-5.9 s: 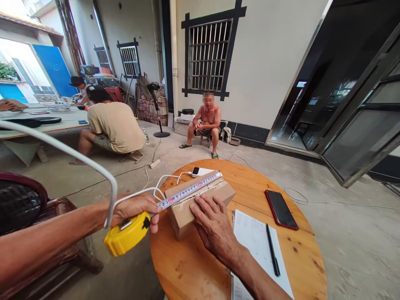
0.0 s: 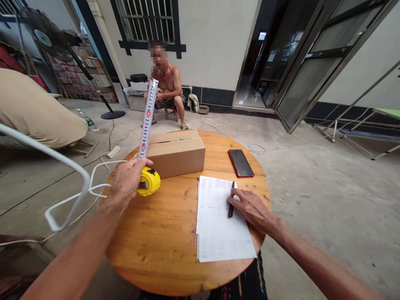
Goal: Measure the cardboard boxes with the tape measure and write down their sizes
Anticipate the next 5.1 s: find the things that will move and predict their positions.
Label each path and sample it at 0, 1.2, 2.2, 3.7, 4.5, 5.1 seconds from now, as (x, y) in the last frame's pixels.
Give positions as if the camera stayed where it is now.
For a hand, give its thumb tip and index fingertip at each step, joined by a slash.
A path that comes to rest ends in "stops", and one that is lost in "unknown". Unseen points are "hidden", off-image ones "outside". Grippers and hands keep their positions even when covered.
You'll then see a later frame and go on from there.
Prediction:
yellow tape measure: (148, 182) (152, 195) (225, 216) (221, 211) stops
black pen: (232, 199) (274, 195) (262, 192) (246, 188) (257, 193) (253, 194)
left hand: (147, 157)/(151, 164) (153, 171)/(154, 176) (225, 188)/(226, 196) stops
right hand: (236, 201)/(229, 202) (271, 195)/(265, 197) (246, 186)/(244, 189) (236, 183)/(233, 183) (241, 185)/(239, 188) (237, 186)/(235, 188)

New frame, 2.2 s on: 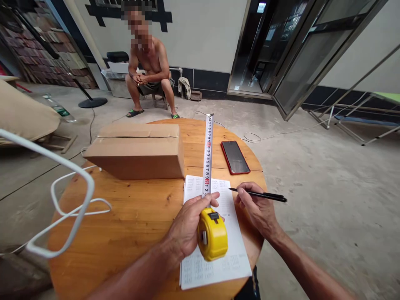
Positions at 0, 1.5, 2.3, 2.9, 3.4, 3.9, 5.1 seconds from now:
yellow tape measure: (212, 234) (209, 225) stops
black pen: (259, 194) (240, 188) (253, 193) (246, 192) (244, 192) stops
right hand: (240, 189)/(238, 192) (228, 184)/(225, 184) (235, 188)/(232, 190) (230, 188)/(228, 190) (228, 188)/(225, 190) stops

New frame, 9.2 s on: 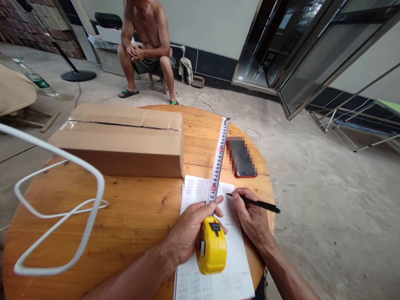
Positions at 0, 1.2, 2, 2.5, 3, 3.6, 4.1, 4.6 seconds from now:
yellow tape measure: (212, 245) (211, 245) (211, 245) (211, 245) (212, 245) (211, 249) (208, 250) outside
black pen: (254, 203) (254, 203) (255, 203) (255, 203) (259, 209) (266, 221) (300, 247) hidden
left hand: (217, 200)/(222, 212) (217, 199)/(223, 212) (217, 200)/(225, 207) (218, 199)/(226, 207) (218, 201)/(223, 212) (220, 203)/(222, 214) (216, 207)/(219, 218) (181, 239)/(183, 253)

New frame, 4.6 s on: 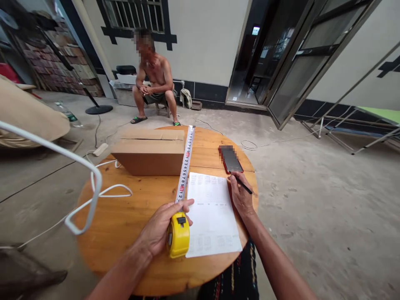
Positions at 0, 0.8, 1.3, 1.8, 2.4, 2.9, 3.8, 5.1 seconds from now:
yellow tape measure: (179, 234) (159, 231) (158, 231) (159, 233) (153, 233) stops
black pen: (241, 183) (204, 190) (200, 196) (194, 200) (194, 200) (194, 200) (207, 189) (216, 208)
left hand: (187, 201)/(188, 211) (176, 204)/(178, 214) (175, 204)/(175, 213) (176, 204)/(176, 214) (167, 204)/(170, 212) (165, 201)/(168, 210) (172, 202)/(175, 212) (169, 204)/(173, 213)
right hand: (233, 178)/(230, 175) (226, 191)/(217, 176) (226, 186)/(214, 176) (229, 185)/(219, 174) (193, 170)/(196, 159) (197, 171)/(193, 168) (221, 192)/(212, 192) (222, 203)/(220, 197)

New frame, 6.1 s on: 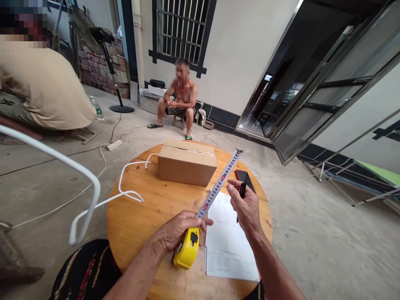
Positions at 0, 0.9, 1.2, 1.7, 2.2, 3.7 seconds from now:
yellow tape measure: (187, 247) (183, 243) (179, 246) (139, 289) (150, 284) outside
brown cardboard box: (187, 163) (187, 163) (184, 162) (183, 176) (185, 176) (186, 179)
black pen: (241, 198) (229, 216) stops
left hand: (204, 220)/(206, 231) (196, 212)/(199, 222) (188, 211)/(194, 221) (150, 255)/(157, 265) (157, 245)/(162, 253) (135, 256)/(113, 279)
right hand: (230, 186)/(228, 184) (223, 195)/(222, 189) (201, 150)/(205, 142) (199, 178)/(200, 161) (201, 168)/(200, 158) (208, 164)/(201, 164)

